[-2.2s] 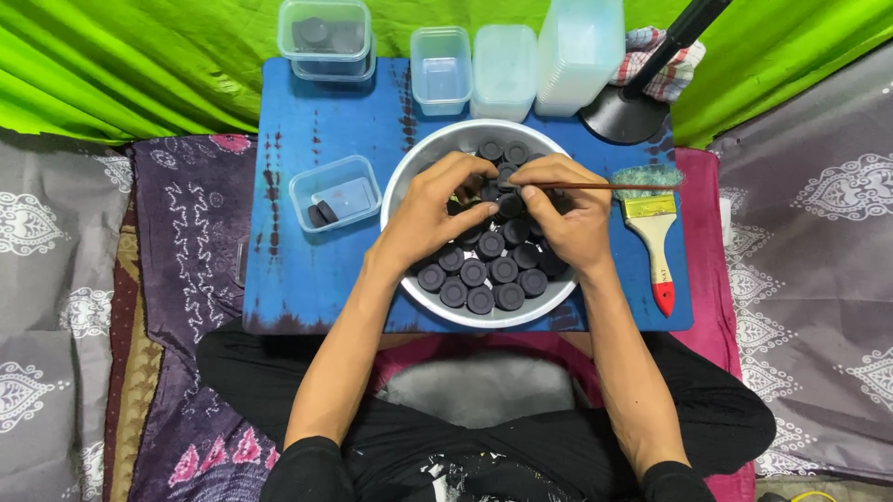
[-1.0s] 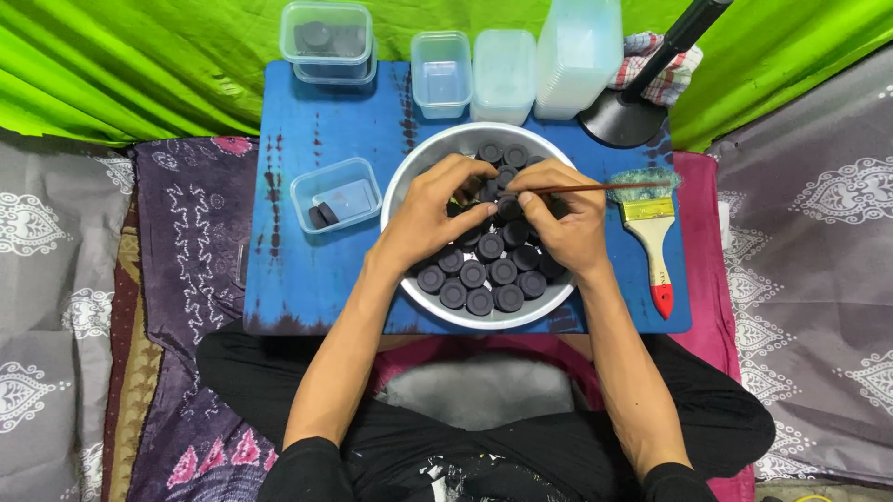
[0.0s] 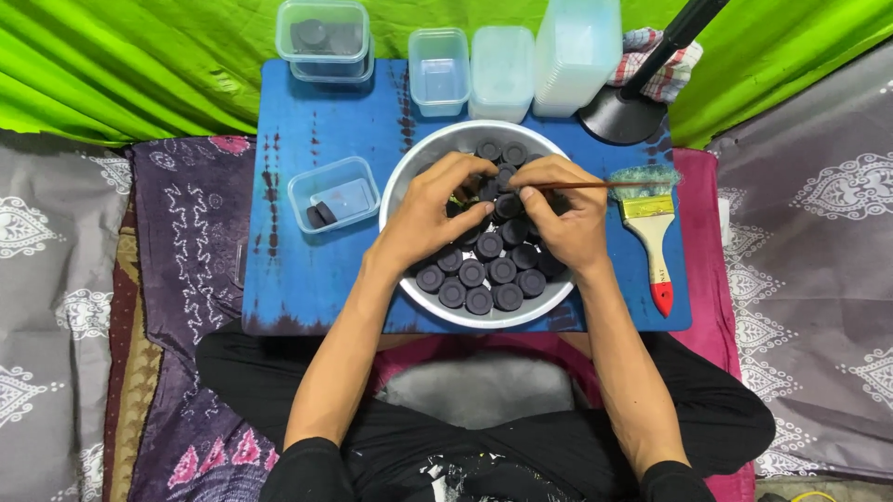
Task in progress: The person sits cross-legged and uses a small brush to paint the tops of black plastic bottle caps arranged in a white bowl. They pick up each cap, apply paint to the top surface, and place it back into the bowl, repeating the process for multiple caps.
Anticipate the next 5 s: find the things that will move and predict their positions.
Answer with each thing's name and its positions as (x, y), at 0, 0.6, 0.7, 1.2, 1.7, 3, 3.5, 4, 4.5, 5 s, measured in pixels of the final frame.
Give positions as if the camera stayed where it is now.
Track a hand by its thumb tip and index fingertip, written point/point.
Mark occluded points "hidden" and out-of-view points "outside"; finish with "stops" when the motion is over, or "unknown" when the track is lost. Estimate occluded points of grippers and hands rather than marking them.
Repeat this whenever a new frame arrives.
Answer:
right hand: (519, 180)/(508, 185) (521, 178)/(508, 181) (518, 183)/(508, 191) (520, 181)/(509, 186) (524, 176)/(511, 179) (524, 175)/(511, 179) (535, 164)/(520, 167) (528, 185)/(517, 189) (525, 190)/(513, 197) (526, 186)/(510, 187)

